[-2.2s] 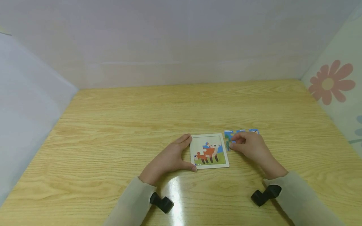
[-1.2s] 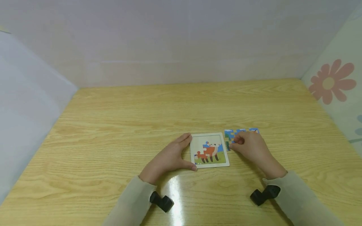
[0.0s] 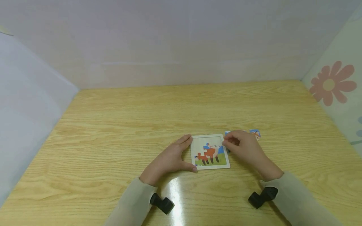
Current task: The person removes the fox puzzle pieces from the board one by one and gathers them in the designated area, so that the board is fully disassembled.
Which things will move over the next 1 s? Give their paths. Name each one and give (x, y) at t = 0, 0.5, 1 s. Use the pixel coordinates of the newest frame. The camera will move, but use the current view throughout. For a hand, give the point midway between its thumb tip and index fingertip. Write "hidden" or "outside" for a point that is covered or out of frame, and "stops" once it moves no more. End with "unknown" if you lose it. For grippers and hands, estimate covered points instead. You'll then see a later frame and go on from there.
right hand: (219, 142) (208, 145) (202, 149)

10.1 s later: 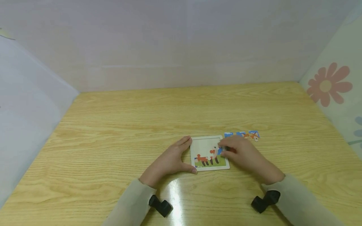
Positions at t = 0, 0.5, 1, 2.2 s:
right hand: (215, 150) (211, 152) (209, 153) (207, 152)

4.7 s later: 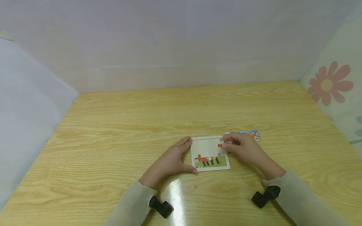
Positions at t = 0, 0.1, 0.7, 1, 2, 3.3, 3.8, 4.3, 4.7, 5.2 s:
puzzle piece with white fox chest and blue: (223, 146) (226, 146) (245, 145) (252, 144) (258, 147) stops
right hand: (217, 144) (220, 143) (236, 143) (244, 140) (252, 141) (253, 143) (252, 138) (242, 137) (231, 137) (214, 141)

